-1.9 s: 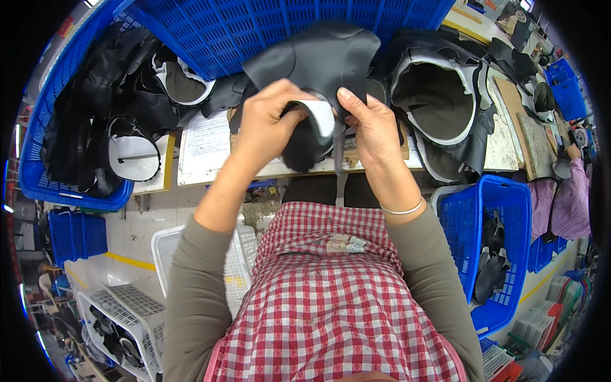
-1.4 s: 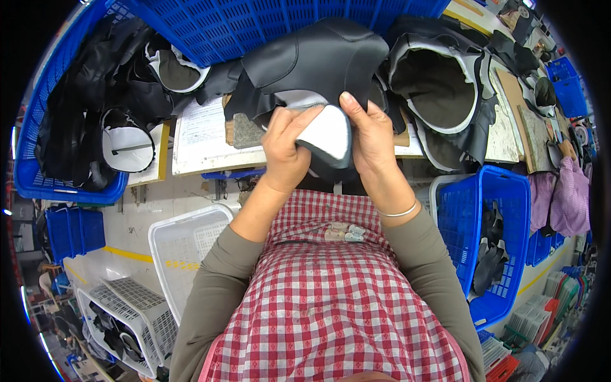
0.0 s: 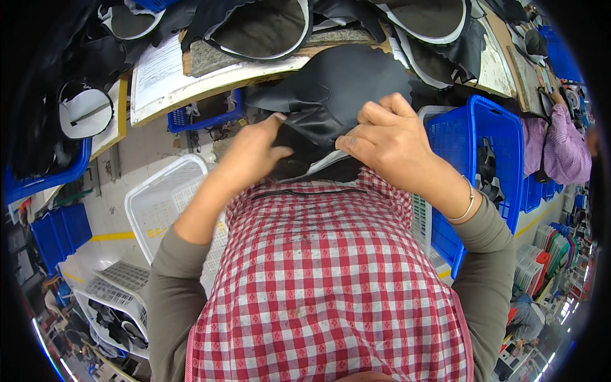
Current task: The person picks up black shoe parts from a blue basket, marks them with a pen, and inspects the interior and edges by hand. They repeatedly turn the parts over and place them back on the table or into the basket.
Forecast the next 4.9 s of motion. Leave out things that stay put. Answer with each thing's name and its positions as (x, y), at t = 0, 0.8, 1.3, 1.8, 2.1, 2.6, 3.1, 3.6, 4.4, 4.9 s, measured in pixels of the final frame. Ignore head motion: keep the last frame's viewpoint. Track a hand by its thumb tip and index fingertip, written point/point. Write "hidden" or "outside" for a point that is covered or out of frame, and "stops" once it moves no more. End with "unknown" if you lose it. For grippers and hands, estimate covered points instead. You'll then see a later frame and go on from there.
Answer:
black leather shoe upper: (329, 115) (328, 97) (323, 103) (324, 102) (323, 104) (319, 118) (337, 117) (332, 123) (330, 119) (336, 120)
left hand: (286, 143)/(287, 116) (314, 117)/(316, 118) (320, 120)/(326, 119) (318, 124)/(324, 121) (318, 127)/(321, 124) (304, 96)/(305, 101) (315, 92)/(329, 92) (304, 110)/(316, 109) (307, 118)/(301, 96) (323, 108)/(315, 105)
right hand: (357, 153)/(349, 141) (341, 143)/(341, 136) (336, 126)/(351, 126) (333, 126)/(350, 127) (337, 131)/(353, 119) (343, 119)/(359, 119) (351, 122)/(355, 114) (336, 139)/(339, 132) (320, 123)/(337, 113) (320, 128)/(330, 122)

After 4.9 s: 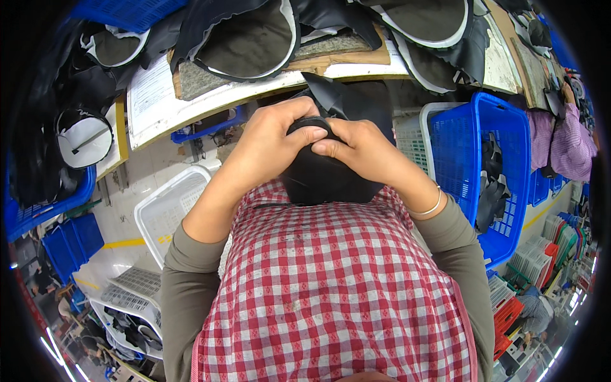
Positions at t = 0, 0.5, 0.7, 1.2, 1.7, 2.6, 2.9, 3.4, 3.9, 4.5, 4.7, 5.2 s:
black leather shoe upper: (332, 143) (324, 147) (294, 160) (300, 160) (289, 150) (285, 143) (281, 150) (300, 145) (292, 118) (308, 138) (299, 138) (300, 144)
left hand: (318, 133)/(309, 129) (286, 132)/(281, 133) (177, 81)/(196, 92) (210, 92)/(239, 75) (262, 117)/(265, 115) (267, 178)/(271, 166) (269, 190)/(274, 176) (306, 182)/(303, 171) (291, 101)/(284, 68) (266, 133)/(280, 120) (301, 139)/(305, 127) (278, 106)/(287, 107)
right hand: (315, 152)/(327, 143) (332, 158)/(342, 148) (361, 161)/(368, 150) (347, 138)/(334, 121) (345, 141)/(339, 119) (361, 184)/(349, 160) (356, 180)/(343, 154) (358, 166)/(355, 153) (333, 142)/(333, 131) (323, 141)/(315, 132) (323, 145)/(324, 140) (321, 158)/(323, 156)

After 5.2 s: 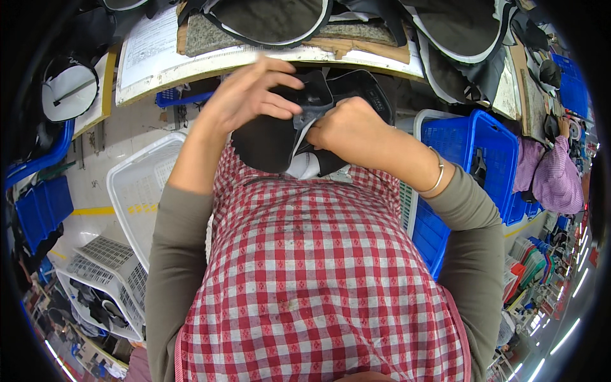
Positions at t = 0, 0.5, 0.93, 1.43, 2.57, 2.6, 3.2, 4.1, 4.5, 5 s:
black leather shoe upper: (305, 124) (314, 118) (311, 125) (311, 128) (313, 130) (313, 130) (314, 128) (319, 127) (326, 126) (321, 127)
left hand: (295, 80)/(301, 83) (305, 156)/(324, 145) (324, 104)/(326, 98) (308, 117)/(317, 109) (308, 133)/(314, 118) (309, 132)/(315, 119) (321, 131)/(326, 109) (321, 126)/(331, 104) (328, 121)/(332, 109) (322, 126)/(326, 117)
right hand: (325, 142)/(328, 140) (335, 123)/(327, 112) (328, 132)/(331, 125) (336, 122)/(340, 109) (346, 126)/(352, 107) (346, 126)/(352, 108) (351, 120)/(364, 107) (356, 114)/(362, 98) (350, 117)/(352, 111) (351, 123)/(357, 118)

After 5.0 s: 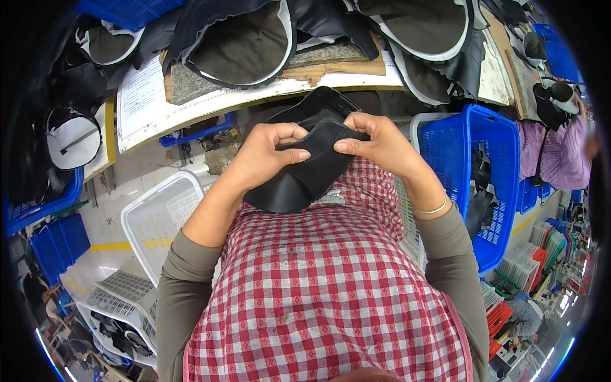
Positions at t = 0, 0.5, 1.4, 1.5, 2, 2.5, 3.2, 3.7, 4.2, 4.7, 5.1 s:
black leather shoe upper: (305, 155) (296, 155) (296, 154) (295, 153) (299, 161) (309, 157) (99, 106) (103, 118) (95, 108) stops
black leather shoe upper: (239, 36) (239, 36) (239, 36) (239, 36) (239, 36) (239, 36) (239, 36) (240, 23) (270, 42) (288, 50) (301, 57)
left hand: (307, 154)/(310, 144) (317, 122)/(314, 130) (316, 130)/(317, 123) (312, 128)/(312, 125) (314, 149)/(306, 144) (309, 153)/(306, 147) (91, 113)/(84, 119) (112, 145)/(90, 154) (178, 78)/(170, 47) (245, 110)/(229, 77) (264, 111)/(228, 87)
right hand: (333, 147)/(339, 140) (319, 151)/(328, 144) (314, 151)/(317, 138) (315, 149)/(318, 140) (321, 131)/(338, 126) (341, 136)/(350, 131) (278, 127)/(272, 123) (218, 18)/(215, 23) (259, 67)/(256, 48) (341, 79)/(345, 45) (337, 2)/(345, 4)

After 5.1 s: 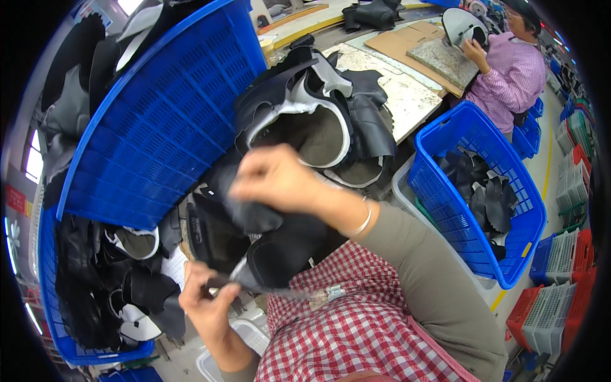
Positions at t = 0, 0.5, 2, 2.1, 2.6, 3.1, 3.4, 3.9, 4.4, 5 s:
black leather shoe upper: (253, 234) (234, 216) (240, 221) (240, 220) (240, 216) (222, 210) (213, 208) (217, 195) (225, 214) (238, 237)
left hand: (242, 285)/(220, 279) (185, 252)/(167, 232) (228, 275)/(227, 268) (227, 276)/(226, 267) (230, 272)/(226, 260) (210, 252)/(193, 248) (264, 249)/(250, 232) (206, 225)/(216, 201) (208, 284)/(184, 265) (231, 288)/(225, 273)
right hand: (237, 205)/(244, 199) (294, 266)/(279, 259) (233, 255)/(234, 250) (240, 257)/(234, 249) (255, 239)/(236, 238) (222, 211)/(217, 206) (211, 210)/(207, 206) (206, 202)/(205, 203) (226, 232)/(226, 235) (253, 266)/(239, 257)

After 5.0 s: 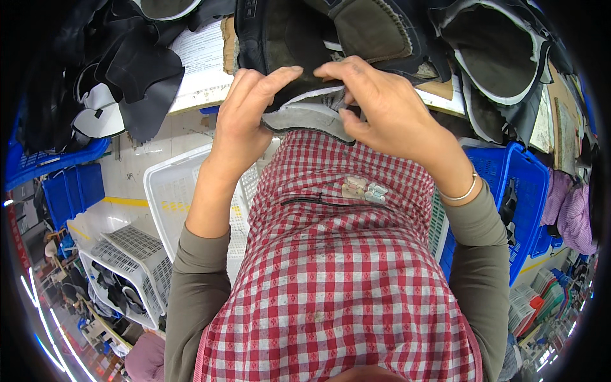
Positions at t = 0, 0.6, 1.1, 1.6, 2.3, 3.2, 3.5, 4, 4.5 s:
black leather shoe upper: (325, 57) (337, 62) (346, 40) (357, 28) (418, 46) (366, 78) (381, 149) (366, 149) (373, 147)
left hand: (274, 112)/(290, 88) (298, 124)/(303, 100) (287, 92)/(302, 80) (402, 109)/(448, 58) (371, 52)/(401, 40) (191, 73)/(201, 70) (289, 126)/(325, 156) (334, 164)/(332, 140) (352, 168)/(360, 159)
right hand: (335, 106)/(332, 81) (362, 93)/(356, 85) (354, 100)/(345, 79) outside (392, 21)/(376, 3) (401, 94)/(404, 77) (394, 188)/(401, 188) (381, 191)/(381, 188) (375, 187)/(373, 180)

